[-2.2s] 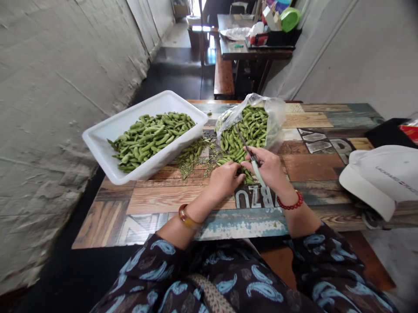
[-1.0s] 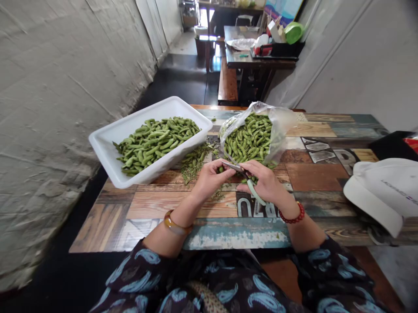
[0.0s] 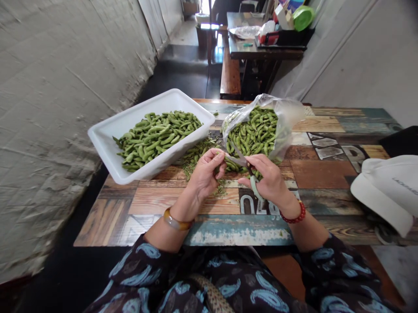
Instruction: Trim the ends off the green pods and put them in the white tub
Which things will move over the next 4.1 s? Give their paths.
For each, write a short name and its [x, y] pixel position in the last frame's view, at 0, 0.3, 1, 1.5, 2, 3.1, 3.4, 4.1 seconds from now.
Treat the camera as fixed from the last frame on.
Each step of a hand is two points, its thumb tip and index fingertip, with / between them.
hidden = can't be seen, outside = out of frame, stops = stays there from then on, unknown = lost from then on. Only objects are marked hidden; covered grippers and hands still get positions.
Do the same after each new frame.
scissors with pale green handles: [247, 166] [247, 167] [265, 159] [260, 160] [258, 162] [247, 169] [251, 166] [250, 168]
green bean pod: [223, 156] [223, 154] [214, 163] hidden hidden hidden hidden hidden
green bean pod: hidden hidden hidden [231, 164] [217, 158] [222, 163] [227, 155] [231, 157]
left hand: [229, 155]/[222, 156] [230, 157]/[224, 159] [218, 149]/[217, 152] [231, 166]/[234, 165] [232, 158]/[226, 160] [237, 163]/[233, 164] [230, 156]/[223, 156] [232, 159]/[227, 158]
right hand: [238, 181]/[241, 159] [237, 182]/[239, 160] [249, 166]/[253, 150] [248, 167]/[251, 151] [245, 171]/[249, 153] [240, 180]/[240, 163] stops

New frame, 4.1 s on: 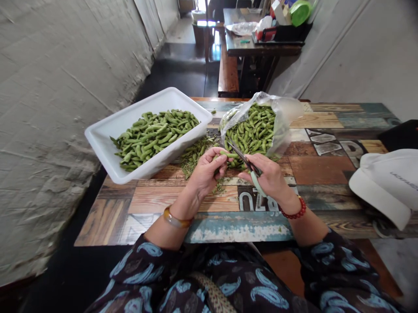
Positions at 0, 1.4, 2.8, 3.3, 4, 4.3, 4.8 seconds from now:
green bean pod: hidden hidden hidden hidden [230, 162] [223, 162] [218, 160]
left hand: [229, 156]/[224, 155] [232, 161]/[226, 162] [229, 159]/[223, 157] [231, 162]/[226, 160] [230, 165]/[234, 162] [231, 163]/[230, 166] [234, 161]/[227, 164]
right hand: [238, 176]/[240, 158] [239, 174]/[241, 156] [235, 180]/[235, 160] [237, 178]/[238, 160] [241, 169]/[245, 153] [242, 169]/[245, 153] [240, 175]/[240, 156]

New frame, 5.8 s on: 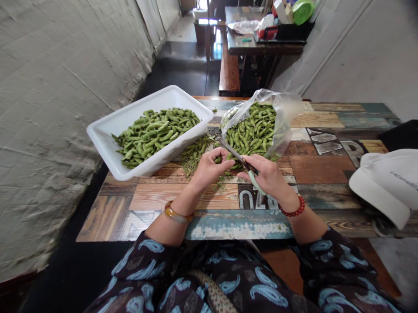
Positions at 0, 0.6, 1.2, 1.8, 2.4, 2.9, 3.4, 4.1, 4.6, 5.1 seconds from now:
scissors with pale green handles: [246, 165] [243, 163] [244, 163] [252, 159] [253, 160] [247, 162] [245, 165] [250, 160] [243, 164] [244, 165]
green bean pod: hidden hidden hidden [229, 161] [217, 156] [218, 158] [218, 159] [214, 150] [215, 156] [216, 157]
left hand: [237, 161]/[225, 163] [231, 153]/[226, 155] [229, 153]/[223, 156] [232, 162]/[232, 163] [233, 157]/[227, 158] [236, 158]/[234, 159] [237, 159]/[235, 160] [228, 153]/[220, 154] [230, 155]/[223, 155] [232, 156]/[224, 156]
right hand: [239, 175]/[239, 158] [236, 178]/[237, 157] [238, 175]/[238, 158] [242, 168]/[244, 151] [242, 170]/[245, 152] [239, 177]/[239, 158] [238, 178]/[237, 159] [240, 171]/[242, 154] [235, 178]/[237, 158] [236, 178]/[237, 161]

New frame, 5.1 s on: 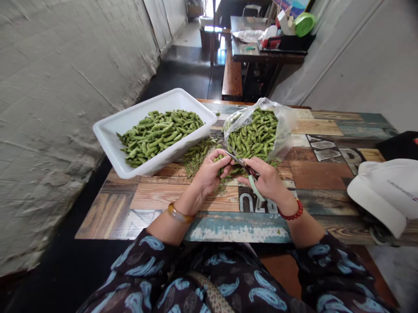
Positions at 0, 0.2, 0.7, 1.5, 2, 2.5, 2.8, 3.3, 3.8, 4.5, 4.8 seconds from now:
scissors with pale green handles: [246, 168] [246, 168] [260, 159] [280, 149] [268, 155] [279, 150] [273, 153] [269, 152] [265, 154] [255, 162] [254, 156]
green bean pod: hidden hidden hidden hidden hidden hidden hidden [240, 154] [240, 156] [240, 162] [236, 157]
left hand: [234, 158]/[227, 158] [233, 158]/[226, 157] [223, 144]/[217, 151] [229, 156]/[231, 156] [224, 178]/[226, 175] [242, 165]/[243, 160] [261, 179]/[262, 159] [242, 157]/[245, 157] [245, 159]/[246, 160] [250, 166]/[242, 175] [244, 162]/[240, 166]
right hand: [238, 180]/[239, 163] [238, 179]/[239, 164] [249, 164]/[251, 151] [266, 152]/[267, 142] [257, 159]/[258, 147] [265, 153]/[265, 142] [261, 154]/[261, 144] [258, 153]/[258, 144] [254, 156]/[254, 146] [245, 161]/[244, 149] [242, 158]/[241, 145]

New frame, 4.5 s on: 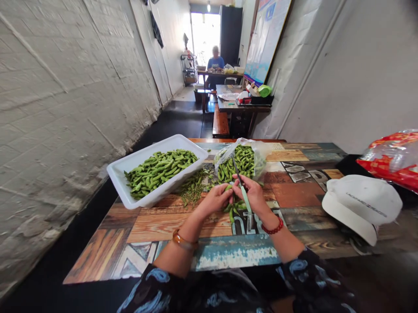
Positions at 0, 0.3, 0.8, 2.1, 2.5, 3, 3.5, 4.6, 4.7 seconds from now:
scissors with pale green handles: [242, 186] [239, 181] [237, 193] [234, 194] [234, 191] [237, 190] [241, 188] [231, 193] [231, 191]
green bean pod: [229, 187] [225, 182] [219, 186] [217, 183] hidden hidden hidden hidden hidden
green bean pod: hidden hidden hidden hidden [224, 191] [226, 190] [225, 191] [215, 186] [215, 184]
left hand: [236, 189]/[232, 198] [232, 186]/[230, 190] [223, 180]/[222, 182] [225, 182]/[221, 182] [229, 194]/[232, 184] [227, 195]/[233, 185] [232, 191]/[231, 193] [221, 184]/[222, 187] [221, 184]/[222, 186]
right hand: [233, 186]/[232, 177] [230, 183]/[229, 174] [227, 197]/[227, 181] [225, 196]/[225, 184] [229, 193]/[226, 182] [233, 189]/[229, 181] [234, 187]/[231, 180] [223, 200]/[224, 187] [224, 200]/[224, 187]

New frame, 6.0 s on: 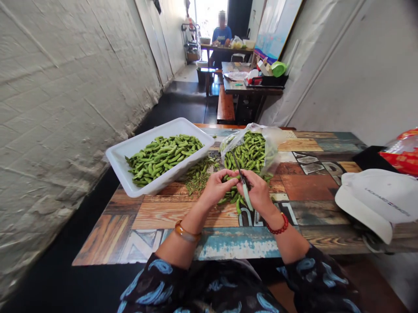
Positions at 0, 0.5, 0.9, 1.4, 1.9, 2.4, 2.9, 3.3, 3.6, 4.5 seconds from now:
scissors with pale green handles: [243, 182] [247, 178] [239, 182] [239, 181] [241, 185] [240, 184] [252, 178] [254, 177] [241, 181] [242, 182]
green bean pod: [231, 178] [219, 172] [219, 174] [219, 174] [226, 180] [228, 179] [231, 177] [229, 175] [221, 172] [221, 173]
left hand: [239, 180]/[237, 178] [230, 171]/[227, 169] [231, 173]/[228, 173] [233, 174]/[229, 175] [220, 164]/[232, 168] [222, 163]/[237, 168] [240, 178]/[235, 179] [237, 176]/[235, 175] [231, 173]/[229, 172] [232, 174]/[227, 174]
right hand: [239, 183]/[235, 173] [237, 182]/[241, 164] [232, 189]/[233, 171] [233, 189]/[233, 172] [230, 186]/[233, 176] [232, 185]/[232, 175] [239, 179]/[241, 171] [243, 177]/[244, 166] [233, 188]/[234, 173] [233, 189]/[234, 176]

